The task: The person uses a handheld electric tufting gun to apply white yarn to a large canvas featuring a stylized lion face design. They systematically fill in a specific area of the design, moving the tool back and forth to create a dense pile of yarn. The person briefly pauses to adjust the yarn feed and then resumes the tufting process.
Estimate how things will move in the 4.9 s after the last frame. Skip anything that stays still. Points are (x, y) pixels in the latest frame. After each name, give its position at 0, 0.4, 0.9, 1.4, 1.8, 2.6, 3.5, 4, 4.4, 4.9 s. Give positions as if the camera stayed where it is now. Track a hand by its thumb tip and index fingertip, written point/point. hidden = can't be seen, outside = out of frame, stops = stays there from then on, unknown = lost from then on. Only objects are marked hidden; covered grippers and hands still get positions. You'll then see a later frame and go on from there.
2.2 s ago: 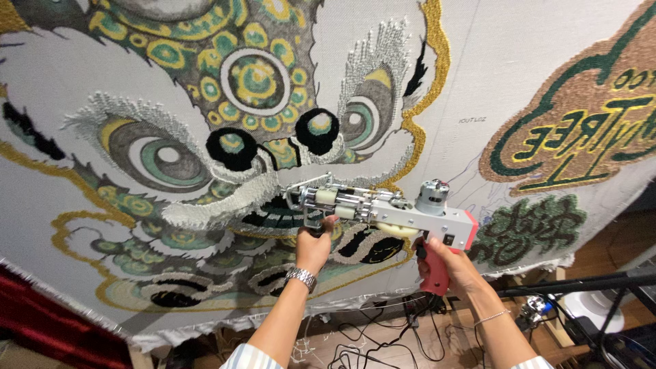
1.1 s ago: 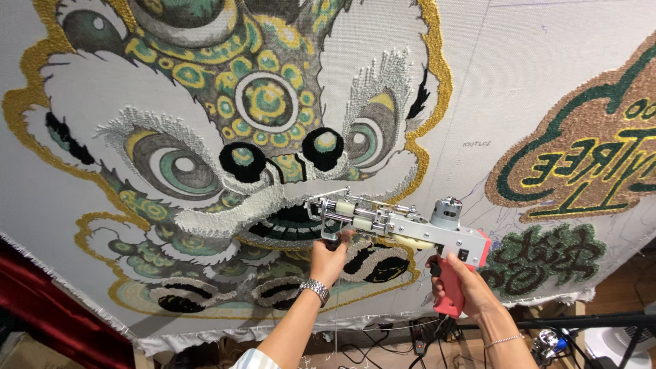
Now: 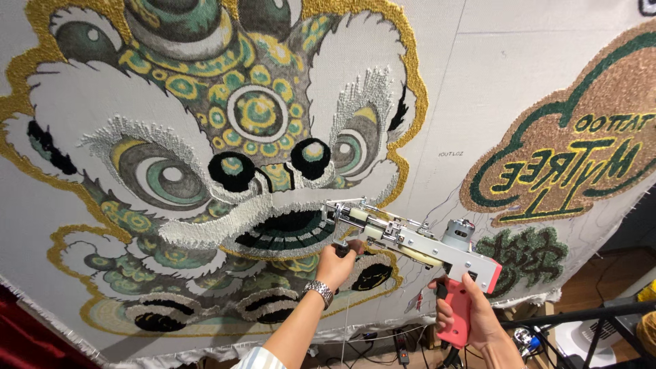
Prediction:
silver and pink tufting gun: (422, 247) (428, 249) (420, 254) (411, 246) (409, 246) (398, 245) (396, 259) (360, 255) (342, 257) (339, 257)
left hand: (353, 251)/(358, 250) (360, 252)/(365, 249) (357, 249)/(357, 250) (353, 239)/(349, 240) (349, 236)/(348, 237) (342, 240)/(337, 243) (338, 254)/(335, 260) (306, 258)/(308, 265) (290, 257)/(292, 262) (290, 256)/(290, 264)
right hand: (467, 274)/(432, 286) (475, 279)/(438, 292) (456, 283)/(424, 294) (444, 280)/(415, 288) (438, 280)/(419, 287) (420, 279)/(401, 287) (420, 292)/(402, 301) (385, 285)/(367, 297) (363, 286)/(345, 298) (354, 286)/(339, 297)

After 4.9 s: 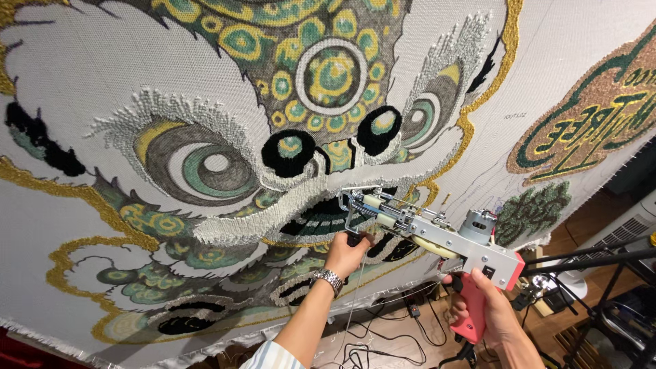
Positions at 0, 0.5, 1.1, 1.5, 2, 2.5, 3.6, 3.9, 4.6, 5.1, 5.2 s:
silver and pink tufting gun: (440, 237) (430, 238) (426, 238) (422, 237) (428, 239) (426, 236) (386, 239) (381, 236) stops
left hand: (369, 239)/(368, 248) (364, 239)/(362, 245) (360, 238)/(354, 243) (359, 236)/(355, 245) (361, 239)/(359, 242) (360, 236)/(354, 241) (338, 216)/(327, 226) (336, 212)/(331, 222) stops
right hand: (476, 271)/(448, 282) (465, 272)/(438, 283) (459, 272)/(438, 277) (454, 269)/(427, 281) (459, 275)/(433, 284) (454, 268)/(428, 280) (385, 268)/(389, 283) (379, 266)/(383, 276) (377, 265)/(381, 278) (384, 265)/(378, 268) (383, 265)/(378, 270)

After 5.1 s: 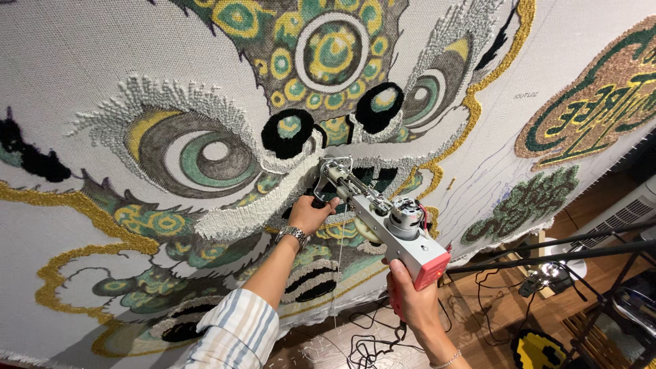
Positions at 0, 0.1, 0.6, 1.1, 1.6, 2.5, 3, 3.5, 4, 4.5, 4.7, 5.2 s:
silver and pink tufting gun: (386, 230) (386, 229) (388, 227) (389, 224) (391, 223) (445, 235) (448, 243) (436, 242) (428, 236) (418, 228) (412, 228) (401, 230)
left hand: (339, 201)/(331, 214) (338, 201)/(331, 214) (340, 196)/(331, 211) (340, 192)/(331, 206) (340, 189)/(332, 205) (377, 217)/(380, 218) (382, 227)/(381, 231) (372, 236)/(370, 240) (366, 232)/(361, 236) (359, 219)/(360, 226) (359, 214)/(355, 220) (352, 214)/(348, 220)
right hand: (395, 261)/(388, 264) (394, 262)/(388, 266) (395, 262)/(389, 264) (395, 261)/(389, 262) (397, 261)/(388, 259) (496, 275)/(456, 270) (502, 282)/(447, 275) (483, 281)/(437, 279) (473, 274)/(427, 274) (453, 264)/(421, 262) (439, 261)/(413, 259) (416, 261)/(406, 258)

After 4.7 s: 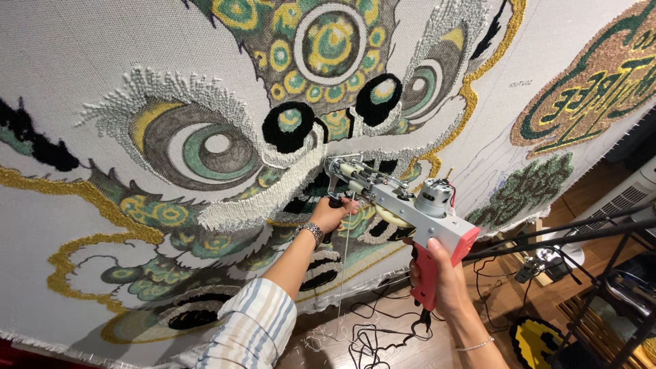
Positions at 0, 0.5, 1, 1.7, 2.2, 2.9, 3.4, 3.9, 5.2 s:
silver and pink tufting gun: (407, 213) (396, 216) (391, 215) (391, 210) (391, 204) (393, 203) (406, 205) (440, 204) (429, 221)
left hand: (356, 203)/(352, 209) (349, 203)/(346, 209) (345, 192)/(342, 203) (344, 182)/(335, 195) (343, 179)/(333, 192) (344, 176)/(339, 191) (356, 183)/(353, 178) (378, 195)/(379, 198) (368, 226)/(371, 230)
right hand: (433, 242)/(408, 242) (411, 243)/(402, 241) (401, 245)/(397, 249) (401, 241)/(393, 247) (403, 237)/(395, 241) (407, 236)/(398, 240) (426, 235)/(407, 233) (495, 238)/(455, 244) (478, 255)/(435, 260)

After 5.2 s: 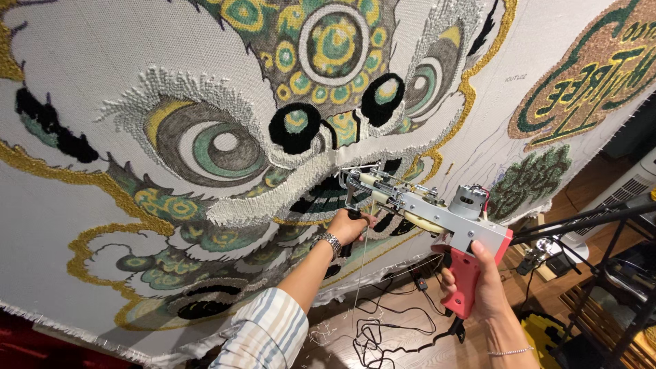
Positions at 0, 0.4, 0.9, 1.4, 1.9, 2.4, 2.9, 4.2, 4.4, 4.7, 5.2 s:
silver and pink tufting gun: (430, 213) (431, 212) (426, 212) (429, 213) (430, 212) (424, 205) (412, 201) (388, 209) (390, 206) (390, 203) (392, 200)
left hand: (371, 220)/(374, 223) (374, 219)/(374, 224) (374, 216)/(369, 222) (372, 218)/(370, 223) (369, 219)/(372, 222) (364, 214)/(368, 215) (360, 202)/(362, 206) (344, 188)/(342, 197) (345, 185)/(342, 193) (344, 184)/(340, 193) (345, 179)/(340, 191)
right hand: (478, 244)/(436, 250) (478, 242)/(438, 251) (472, 240)/(432, 248) (475, 243)/(432, 253) (478, 242)/(434, 250) (465, 234)/(425, 242) (443, 229)/(421, 232) (397, 236)/(391, 242) (399, 233)/(392, 243) (399, 230)/(390, 237) (403, 225)/(391, 234)

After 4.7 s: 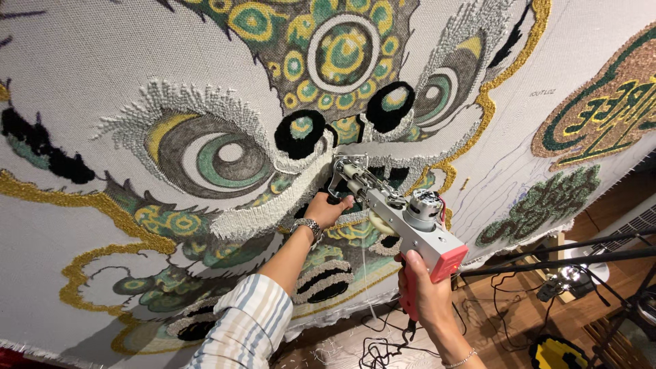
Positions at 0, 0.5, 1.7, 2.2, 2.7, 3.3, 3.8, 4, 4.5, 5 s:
silver and pink tufting gun: (401, 221) (404, 218) (409, 213) (412, 213) (422, 216) (471, 220) (485, 221) (492, 212) (433, 202) (387, 211)
white yarn strand: (365, 261) (365, 261) (365, 261) (365, 261) (365, 261) (365, 261) (365, 261) (365, 261) (425, 267) (397, 272)
left hand: (353, 199)/(348, 207) (354, 193)/(349, 206) (355, 187)/(347, 197) (356, 187)/(351, 198) (369, 196)/(362, 189) (403, 212)/(405, 216) (406, 215)/(406, 213) (406, 211)/(411, 214) (353, 198)/(355, 205) (327, 215)/(321, 216)
right hand: (411, 253)/(401, 259) (416, 248)/(402, 256) (425, 246)/(404, 255) (428, 246)/(407, 255) (447, 251)/(422, 251) (538, 264)/(480, 265) (568, 264)/(498, 264) (608, 282)/(507, 243) (473, 326)/(480, 326) (580, 164)/(555, 169)

